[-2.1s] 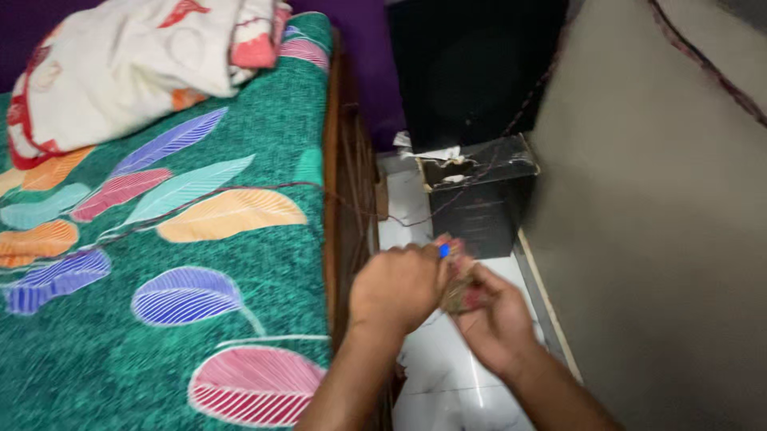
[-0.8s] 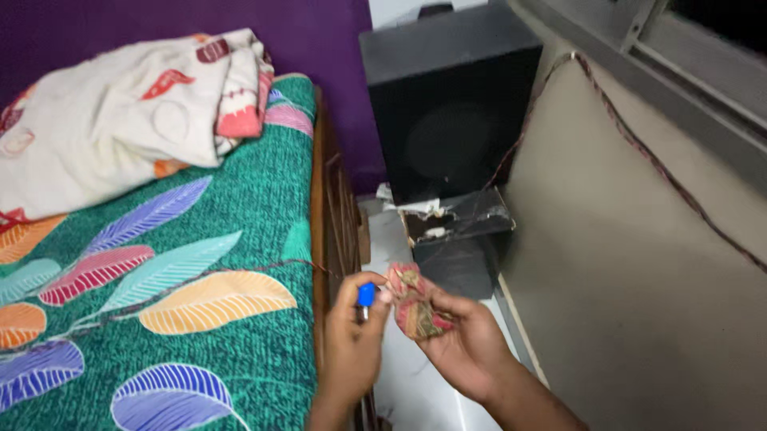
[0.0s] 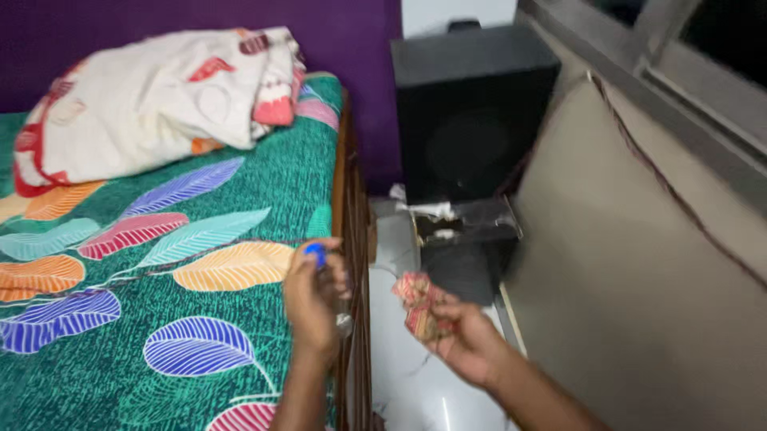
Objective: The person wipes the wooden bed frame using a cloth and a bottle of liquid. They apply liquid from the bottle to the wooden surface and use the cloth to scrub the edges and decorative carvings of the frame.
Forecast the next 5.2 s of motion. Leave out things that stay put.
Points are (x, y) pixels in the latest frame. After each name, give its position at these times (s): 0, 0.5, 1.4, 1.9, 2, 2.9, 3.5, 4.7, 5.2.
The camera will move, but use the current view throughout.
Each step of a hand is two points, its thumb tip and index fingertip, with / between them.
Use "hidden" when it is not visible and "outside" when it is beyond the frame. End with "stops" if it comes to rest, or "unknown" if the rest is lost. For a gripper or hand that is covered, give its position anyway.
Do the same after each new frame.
clear bottle with blue cap: (328, 287) (358, 213) (334, 209) (340, 209) (342, 209) (342, 211) (346, 212) (340, 214) (340, 216)
red and brown patterned cloth: (418, 305) (436, 301) (350, 211) (349, 197) (349, 178) (344, 208) (349, 195) (347, 205) (359, 190)
left hand: (311, 254)/(333, 243) (347, 179)/(364, 181) (309, 179)/(330, 182) (316, 178)/(338, 179) (320, 177)/(336, 175) (327, 179)/(340, 176) (336, 187)/(351, 176) (322, 185)/(337, 179) (322, 187)/(335, 180)
right hand: (437, 299)/(421, 279) (446, 305)/(437, 284) (349, 241)/(349, 221) (353, 227)/(344, 205) (349, 207)/(345, 190) (345, 242)/(341, 215) (342, 229)/(339, 199) (345, 242)/(346, 211) (354, 205)/(354, 192)

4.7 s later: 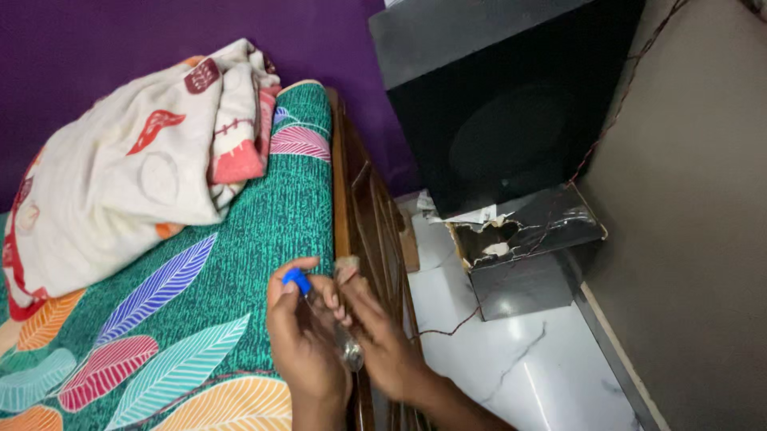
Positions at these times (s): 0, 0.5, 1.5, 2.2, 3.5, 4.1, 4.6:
clear bottle with blue cap: (325, 321) (326, 322) (334, 319) (346, 314) (348, 326) (348, 318) (351, 310)
red and brown patterned cloth: (346, 268) (363, 230) (382, 257) (423, 339) (390, 286) (395, 290) (383, 233)
left hand: (286, 286)/(312, 262) (288, 289)/(309, 263) (302, 281)/(323, 259) (317, 276)/(339, 255) (324, 283)/(347, 273) (317, 279)/(340, 267) (318, 275)/(343, 263)
right hand: (353, 322)/(345, 277) (359, 255)/(358, 230) (379, 280)/(374, 275) (431, 377)/(421, 349) (384, 309)/(385, 277) (399, 317)/(393, 290) (387, 239)/(378, 225)

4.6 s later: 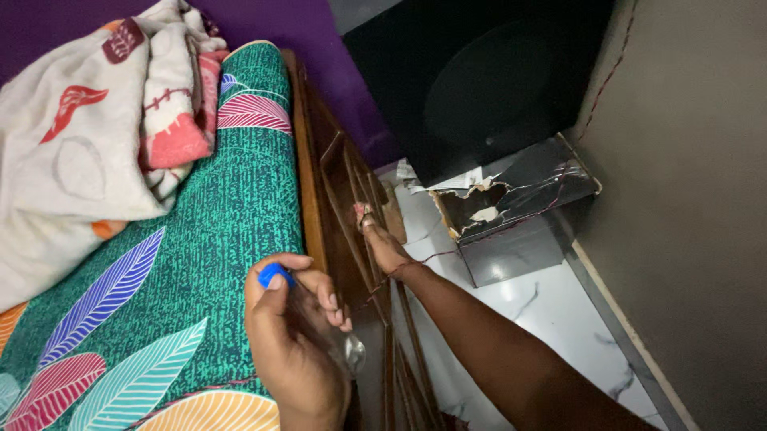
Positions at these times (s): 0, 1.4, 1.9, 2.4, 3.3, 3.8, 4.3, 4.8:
clear bottle with blue cap: (315, 318) (332, 307) (335, 310) (334, 303) (334, 305) (332, 308) stops
red and brown patterned cloth: (362, 214) (398, 274) (402, 278) (410, 308) (419, 355) (409, 359) (415, 351) (403, 313)
left hand: (269, 281)/(301, 261) (292, 270)/(314, 255) (297, 271)/(316, 258) (299, 268)/(319, 253) (300, 267)/(324, 252) (298, 268)/(320, 252) (296, 272)/(319, 256) (304, 271)/(326, 257)
right hand: (367, 220)/(357, 206) (399, 278)/(395, 267) (402, 287)/(401, 272) (412, 318)/(410, 295) (436, 390)/(418, 360) (417, 400)/(410, 362) (419, 349)/(424, 335) (403, 333)/(399, 316)

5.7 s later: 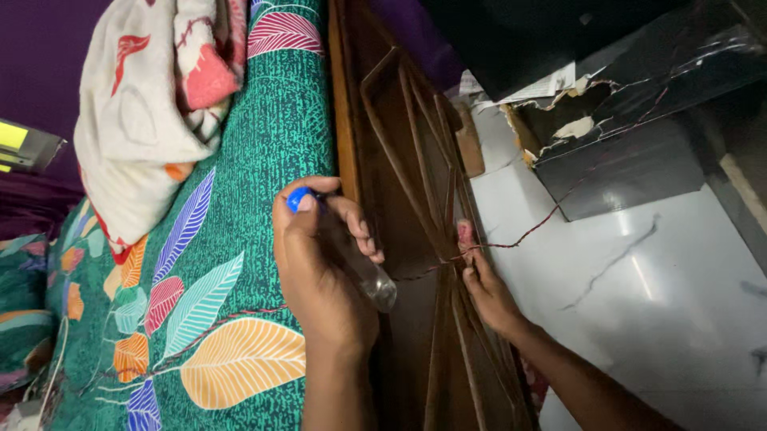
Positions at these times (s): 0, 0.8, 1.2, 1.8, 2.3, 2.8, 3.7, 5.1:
clear bottle with blue cap: (344, 248) (349, 252) (324, 256) (296, 279) (305, 277) (328, 266) (337, 248) (338, 248)
red and brown patterned cloth: (465, 236) (468, 236) (476, 228) (443, 234) (459, 221) (421, 223) (433, 203) (460, 182)
left hand: (301, 201)/(329, 184) (298, 186)/(330, 173) (262, 193)/(296, 175) (247, 209)/(271, 194) (252, 211)/(278, 196) (284, 201)/(305, 189) (301, 188)/(316, 179) (300, 192)/(317, 178)
right hand: (468, 271)/(472, 247) (474, 266)/(467, 253) (481, 263)/(478, 245) (451, 271)/(444, 242) (462, 256)/(458, 250) (445, 277)/(431, 241) (449, 248)/(435, 212) (455, 196)/(458, 176)

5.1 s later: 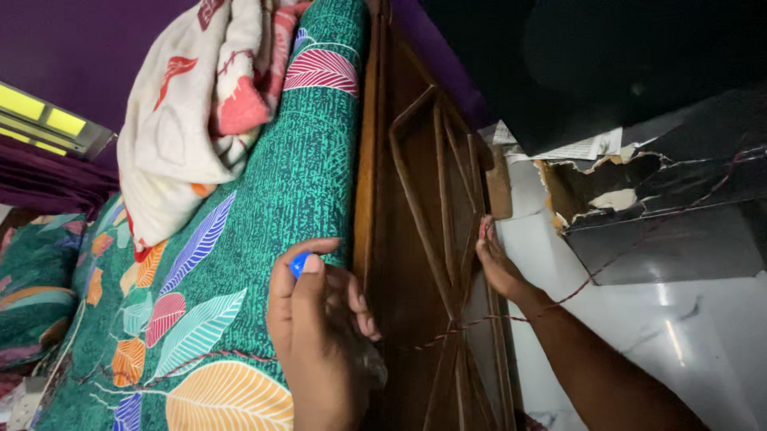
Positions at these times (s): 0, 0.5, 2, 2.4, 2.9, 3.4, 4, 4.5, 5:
clear bottle with blue cap: (342, 323) (343, 326) (288, 419) outside outside outside outside outside outside
red and brown patterned cloth: (485, 226) (489, 215) outside outside outside outside outside outside outside
left hand: (309, 261)/(330, 244) (310, 263)/(332, 247) (249, 387)/(312, 399) (255, 415)/(282, 415) outside outside outside outside outside
right hand: (479, 241)/(485, 219) (483, 226)/(488, 208) outside unknown

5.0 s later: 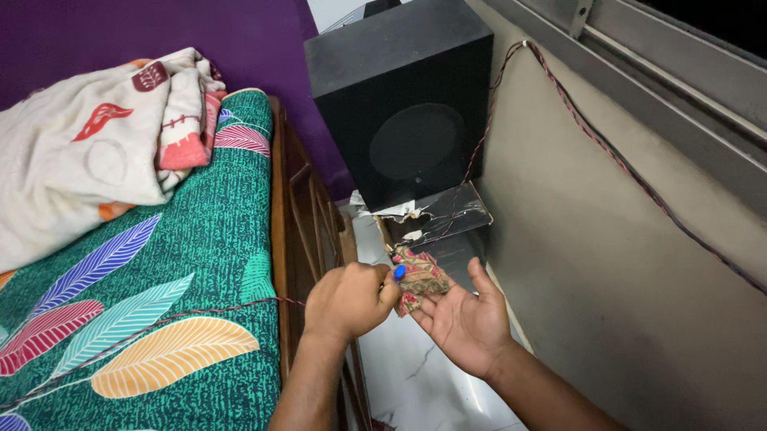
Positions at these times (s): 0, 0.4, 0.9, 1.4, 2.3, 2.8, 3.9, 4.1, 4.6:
clear bottle with blue cap: (392, 277) (365, 274) (349, 267) (274, 287) (264, 288) (266, 284) (270, 282) stops
red and brown patterned cloth: (421, 277) (419, 266) (410, 269) (346, 261) (264, 185) (278, 199) (270, 193) (286, 208) (293, 206)
left hand: (391, 282)/(385, 291) (363, 246)/(376, 282) (344, 241)/(359, 279) (237, 246)/(272, 271) (223, 257)/(262, 266) (222, 254)/(264, 263) (221, 252)/(263, 261) (222, 254)/(264, 263) (228, 253)/(270, 264)
right hand: (474, 256)/(414, 262) (482, 240)/(417, 247) (470, 243)/(410, 251) (390, 238)/(350, 243) (260, 199)/(259, 187) (279, 207)/(274, 196) (270, 197)/(267, 186) (285, 217)/(282, 202) (297, 224)/(287, 226)

